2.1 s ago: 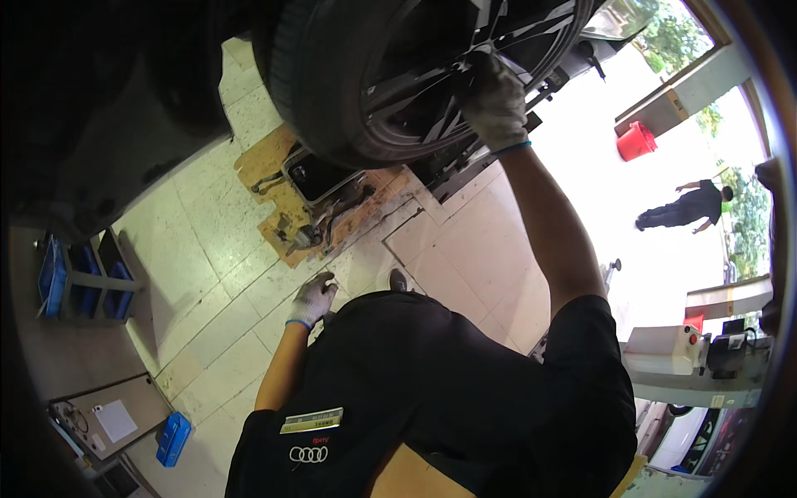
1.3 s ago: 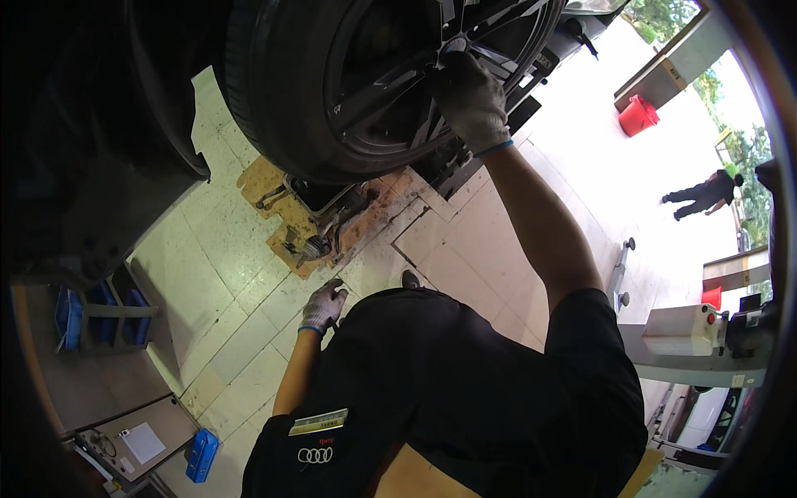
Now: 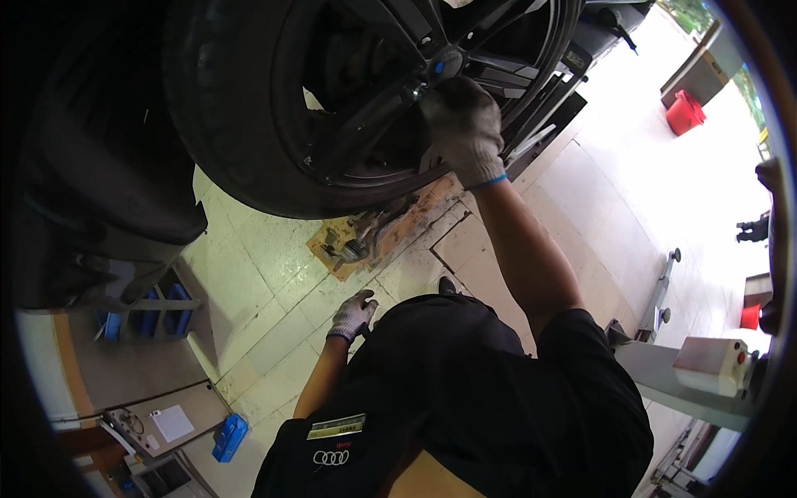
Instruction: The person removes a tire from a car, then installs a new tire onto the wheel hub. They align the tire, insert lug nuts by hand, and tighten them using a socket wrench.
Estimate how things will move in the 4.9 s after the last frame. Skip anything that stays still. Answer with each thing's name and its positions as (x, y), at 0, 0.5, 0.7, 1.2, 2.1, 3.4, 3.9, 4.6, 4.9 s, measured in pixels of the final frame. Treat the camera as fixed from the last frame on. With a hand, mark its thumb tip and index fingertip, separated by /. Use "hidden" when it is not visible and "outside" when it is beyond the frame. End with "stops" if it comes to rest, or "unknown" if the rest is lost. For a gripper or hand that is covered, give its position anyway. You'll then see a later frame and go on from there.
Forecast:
chrome socket: (417, 91) (424, 111) (433, 106) (308, 326) (223, 289) hidden hidden hidden (229, 63)
left hand: (375, 303)/(369, 296) (391, 273)/(394, 269) (394, 254)/(401, 249) (293, 336)/(302, 319) (263, 430)/(269, 431) (154, 269)/(158, 271) (144, 195)/(143, 197) (197, 88)/(197, 89) (235, 44)/(237, 45)
right hand: (419, 87)/(429, 84) (419, 131)/(423, 98) (434, 110)/(420, 80) (314, 328)/(308, 321) (219, 294)/(227, 289) (153, 162)/(160, 161) (191, 152)/(192, 158) (217, 68)/(223, 72) (230, 59)/(235, 64)

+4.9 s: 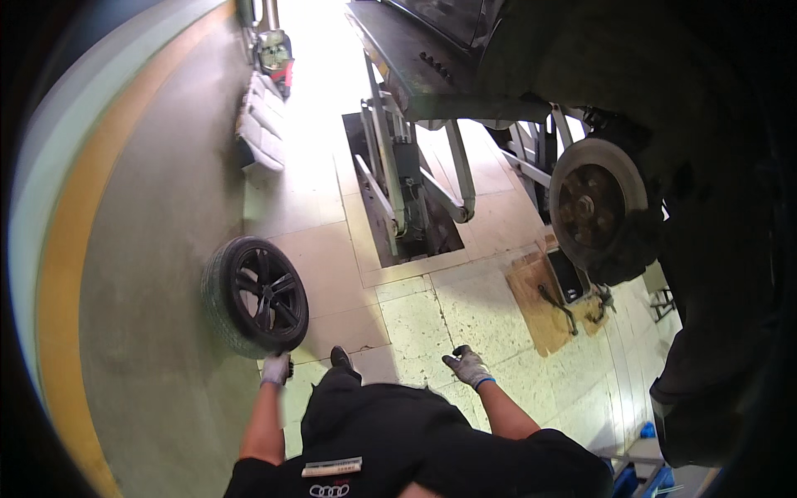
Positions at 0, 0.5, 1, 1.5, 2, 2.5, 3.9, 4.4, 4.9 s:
black alloy wheel with tire: (258, 296) (258, 296) (258, 296) (258, 296) (258, 296) (258, 296) (258, 296) (269, 320) (290, 335)
chrome socket: (450, 361) (454, 176) (471, 96) (467, 107) (454, 99) hidden hidden hidden hidden
left hand: (287, 354)/(287, 353) (363, 190)/(366, 190) (327, 183)/(328, 185) (345, 153)/(346, 157) (348, 167)/(349, 172) (343, 177)/(343, 180) (340, 258)/(345, 256) (233, 293)/(232, 325) (284, 324)/(309, 358)
right hand: (444, 356)/(455, 351) (444, 177)/(453, 172) (463, 97)/(474, 94) (464, 109)/(474, 104) (453, 103)/(457, 90) (454, 100)/(456, 94) (208, 287)/(202, 282) (227, 298)/(214, 293) (249, 319)/(233, 325)

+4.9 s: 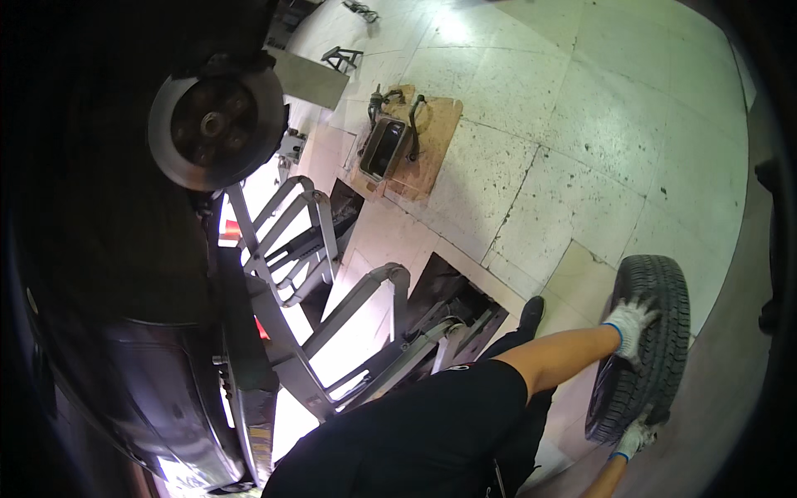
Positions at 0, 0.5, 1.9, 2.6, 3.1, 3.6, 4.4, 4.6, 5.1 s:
black alloy wheel with tire: (640, 349) (630, 284) (556, 253) (552, 237) (559, 232) (558, 231) (546, 221) (538, 225) (415, 156)
left hand: (635, 372)/(653, 308) (626, 341)/(610, 326) (506, 266)/(517, 274) (512, 264)/(520, 266) (512, 246)/(519, 280) (501, 235)/(516, 276) (536, 282)/(536, 277) (520, 308)/(520, 301) (318, 348)/(315, 311)
right hand: (651, 407)/(667, 417) (663, 308)/(693, 296) (556, 256)/(557, 201) (561, 193)/(556, 163) (580, 241)/(585, 236) (585, 214)/(584, 211) (583, 197)/(576, 184) (581, 193)/(573, 185) (460, 32)/(461, 30)

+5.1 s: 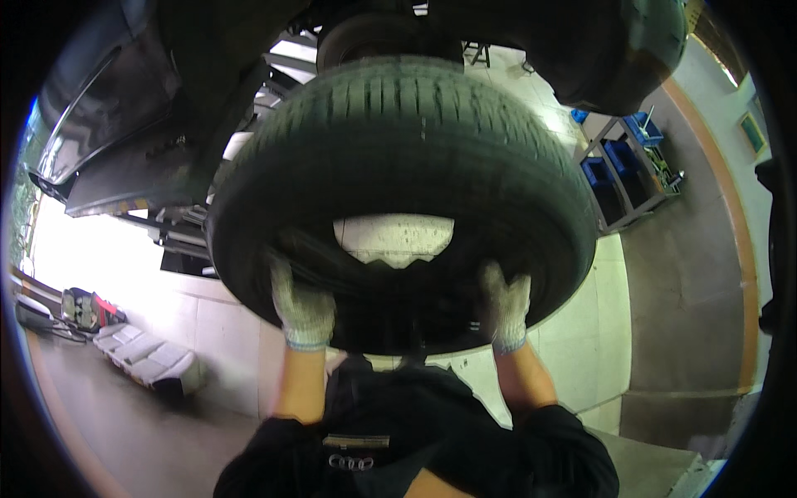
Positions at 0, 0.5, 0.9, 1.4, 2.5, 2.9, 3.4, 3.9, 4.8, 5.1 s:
black alloy wheel with tire: (401, 218) (376, 124) (377, 84) (393, 71) (401, 76) (396, 107) (407, 122) (410, 85) (398, 88) (402, 92)
left hand: (274, 261)/(286, 237) (222, 44)/(254, 19) (269, 19)/(285, 6) (316, 42)/(303, 19) (299, 92)/(303, 73) (327, 188)/(320, 179) (329, 166)/(318, 166) (338, 147)/(309, 160) (340, 149)/(310, 163) (342, 152)/(311, 166)
right hand: (475, 265)/(482, 255) (490, 119)/(511, 88) (451, 122)/(477, 98) (475, 134)/(485, 105) (493, 142)/(481, 117) (489, 128)/(483, 114) (534, 67)/(561, 51) (527, 26)/outside (526, 21)/outside (567, 22)/outside

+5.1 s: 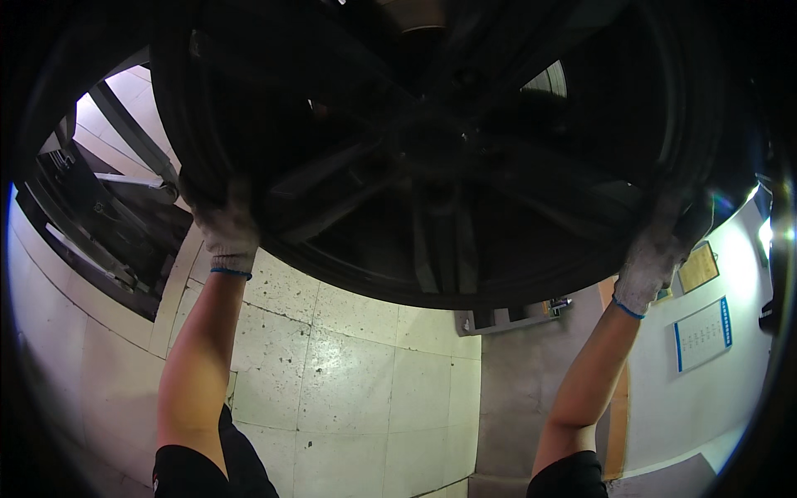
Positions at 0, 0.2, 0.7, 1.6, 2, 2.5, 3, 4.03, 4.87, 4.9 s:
black alloy wheel with tire: (430, 139) (431, 139) (430, 144) (413, 107) (392, 115) (396, 85) (387, 65) (363, 78) (367, 96) (366, 95)
chrome socket: hidden hidden hidden hidden (80, 49) (390, 250) (373, 241) (455, 52) (454, 47) (453, 44)
right hand: (666, 196)/(695, 183) (667, 209)/(683, 175) (526, 248)/(550, 235) (331, 166)/(361, 170) (306, 183)/(332, 180) (326, 224)/(332, 164) (315, 266)/(336, 254) (415, 72)/(466, 83) (435, 66)/(479, 55) (436, 67)/(479, 54)

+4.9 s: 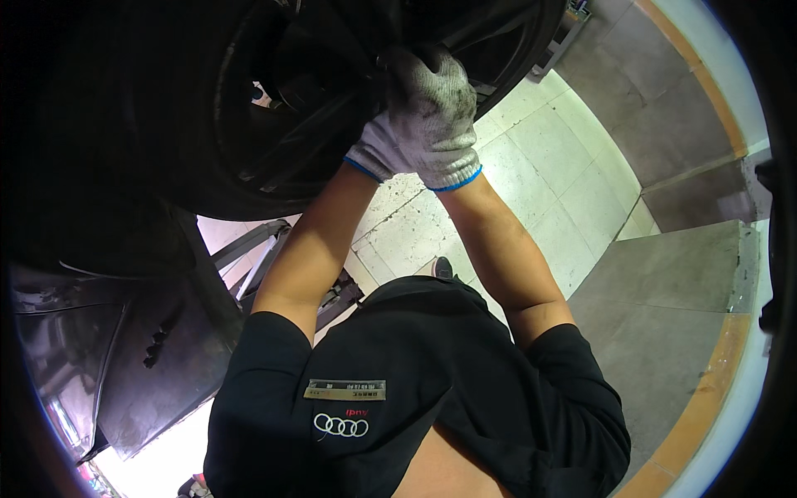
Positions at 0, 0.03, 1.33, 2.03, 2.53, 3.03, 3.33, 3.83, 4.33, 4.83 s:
black alloy wheel with tire: (349, 77) (348, 77) (357, 76) (355, 80) (340, 78) (333, 68) (349, 66) (352, 72) stops
chrome socket: (381, 61) (380, 61) (388, 61) (388, 63) (393, 63) (445, 76) (450, 72) (447, 64) (444, 54) (470, 88)
left hand: (448, 131)/(456, 95) (449, 131)/(457, 94) (403, 126)/(370, 108) (406, 135)/(369, 111) (397, 138)/(363, 105) (390, 139)/(344, 102) (390, 135)/(344, 103) (381, 126)/(343, 99) (382, 124)/(346, 100) (380, 127)/(346, 105)
right hand: (386, 73)/(391, 53) (387, 73)/(391, 54) (380, 83)/(410, 58) (398, 81)/(417, 56) (380, 93)/(392, 86) (435, 92)/(449, 79) (445, 88)/(461, 72) (453, 67)/(475, 55) (453, 71)/(466, 57) (455, 104)/(474, 85)

